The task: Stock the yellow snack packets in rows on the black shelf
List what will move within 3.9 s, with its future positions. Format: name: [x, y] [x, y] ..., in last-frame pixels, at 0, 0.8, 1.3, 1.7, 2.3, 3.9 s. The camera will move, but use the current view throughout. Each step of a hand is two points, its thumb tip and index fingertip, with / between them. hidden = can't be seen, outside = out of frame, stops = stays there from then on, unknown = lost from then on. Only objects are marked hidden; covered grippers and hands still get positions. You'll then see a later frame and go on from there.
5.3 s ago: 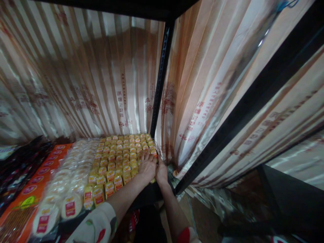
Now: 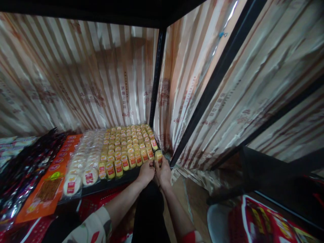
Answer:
yellow snack packet: [158, 157] [156, 147] [155, 145] [155, 145] stops
left hand: [154, 169]/[157, 163] [155, 156]/[159, 156] [153, 156]/[157, 153] [153, 159]/[157, 155] [151, 163]/[156, 158] [111, 214]/[110, 217]

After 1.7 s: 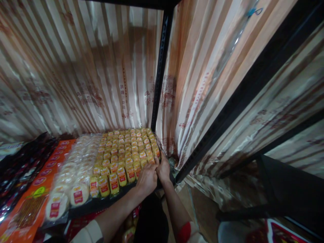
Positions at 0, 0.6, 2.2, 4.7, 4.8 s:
left hand: [154, 173]/[160, 167] [152, 178]/[158, 171] [105, 236]/[104, 239] unknown

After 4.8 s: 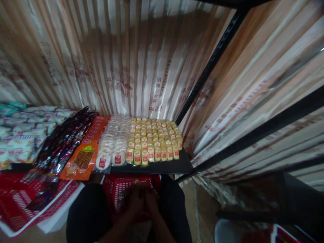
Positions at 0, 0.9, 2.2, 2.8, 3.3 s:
yellow snack packet: hidden [146, 186] [189, 160] [187, 150] [184, 150]

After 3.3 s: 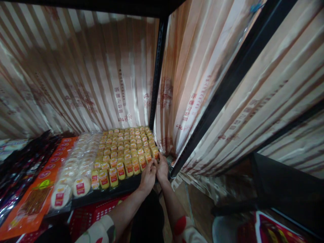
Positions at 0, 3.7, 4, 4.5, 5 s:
yellow snack packet: hidden [115, 211] [118, 211] [129, 199] [143, 189]
right hand: [156, 159]/[157, 153] [122, 219]/[120, 213] [122, 220]/[122, 210] [132, 211]/[132, 198] [147, 199]/[148, 187]

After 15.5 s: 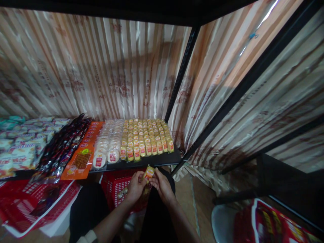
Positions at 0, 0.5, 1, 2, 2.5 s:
yellow snack packet: [149, 174] [153, 168] [161, 160] [153, 157] [147, 155]
left hand: [145, 178]/[146, 176] [151, 172]/[151, 171] [159, 160]/[158, 154] [153, 157]/[152, 153] [143, 164]/[145, 158]
right hand: [154, 168]/[151, 172] [154, 169]/[153, 166] [162, 162]/[161, 157] [155, 159]/[155, 155] [149, 156]/[149, 153]

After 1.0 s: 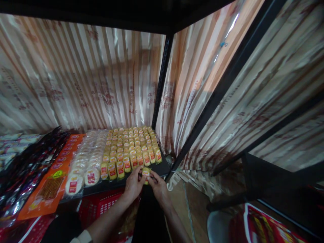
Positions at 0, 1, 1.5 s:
yellow snack packet: [146, 175] [138, 172] [132, 170]
left hand: [144, 176]/[143, 168] [137, 172]/[137, 167] [127, 182]/[129, 174]
right hand: [147, 177]/[147, 171] [141, 173]/[141, 168] [133, 171]/[134, 166]

